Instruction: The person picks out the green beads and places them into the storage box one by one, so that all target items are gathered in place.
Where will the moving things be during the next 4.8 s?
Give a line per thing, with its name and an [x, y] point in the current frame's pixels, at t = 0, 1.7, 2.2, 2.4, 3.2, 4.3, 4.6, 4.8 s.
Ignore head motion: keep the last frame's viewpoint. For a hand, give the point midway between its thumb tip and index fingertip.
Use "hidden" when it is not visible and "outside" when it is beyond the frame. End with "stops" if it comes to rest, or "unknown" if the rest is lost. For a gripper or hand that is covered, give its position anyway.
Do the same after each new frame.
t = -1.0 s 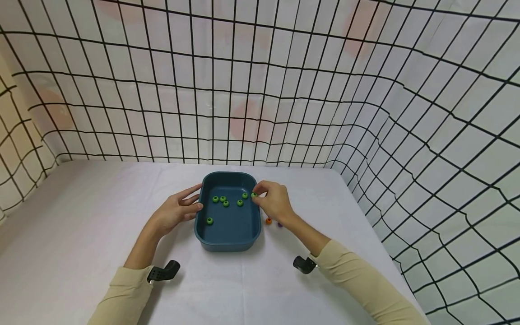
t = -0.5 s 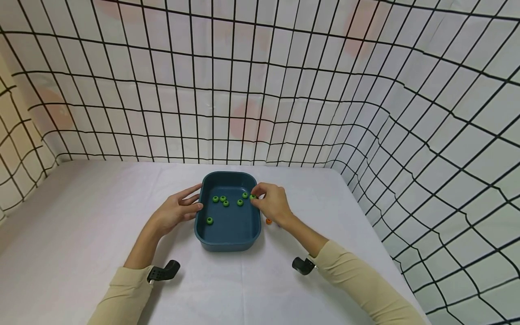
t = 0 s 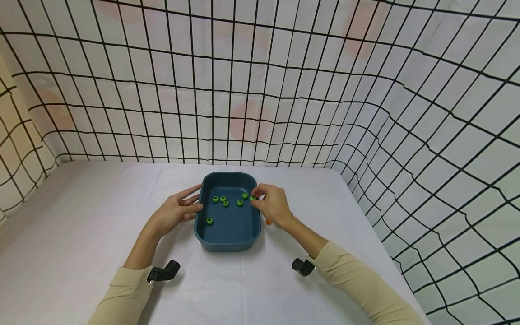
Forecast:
green bead: [252, 198] [231, 213] stops
right hand: [255, 199] [256, 198] [265, 194] [271, 193] [286, 198] [286, 204] stops

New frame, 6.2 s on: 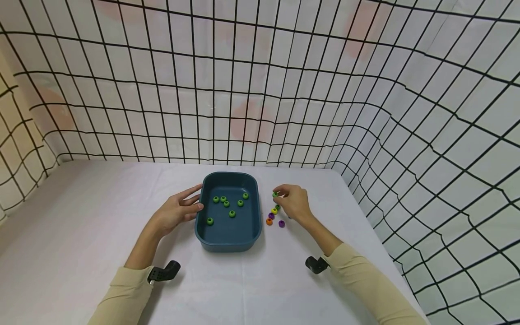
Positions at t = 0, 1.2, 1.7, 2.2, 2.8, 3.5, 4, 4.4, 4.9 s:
green bead: [275, 194] [255, 197] [253, 199] [253, 199] [253, 199] [210, 212] stops
right hand: [277, 195] [257, 197] [256, 199] [256, 199] [256, 199] [256, 199] [264, 194] [271, 195] [277, 198]

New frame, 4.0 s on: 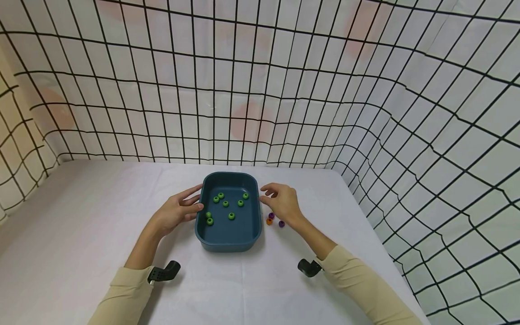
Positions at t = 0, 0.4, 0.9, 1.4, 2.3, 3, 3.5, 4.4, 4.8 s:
green bead: [278, 207] [278, 207] [278, 207] [278, 207] [278, 207] [278, 207] [278, 201] [261, 192] [254, 198]
right hand: [264, 194] [271, 195] [278, 198] [280, 202] [281, 207] [281, 207] [279, 202] [263, 193] [257, 198]

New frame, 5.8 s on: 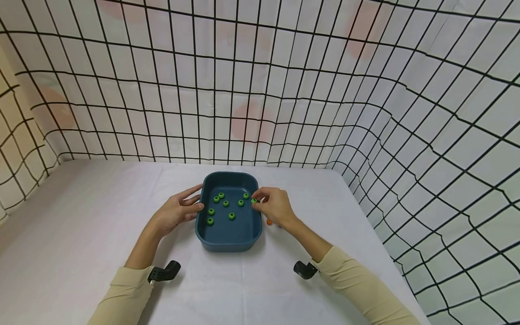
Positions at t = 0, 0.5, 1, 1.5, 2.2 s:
green bead: [253, 200] [255, 200] [255, 201] [255, 201] [215, 203]

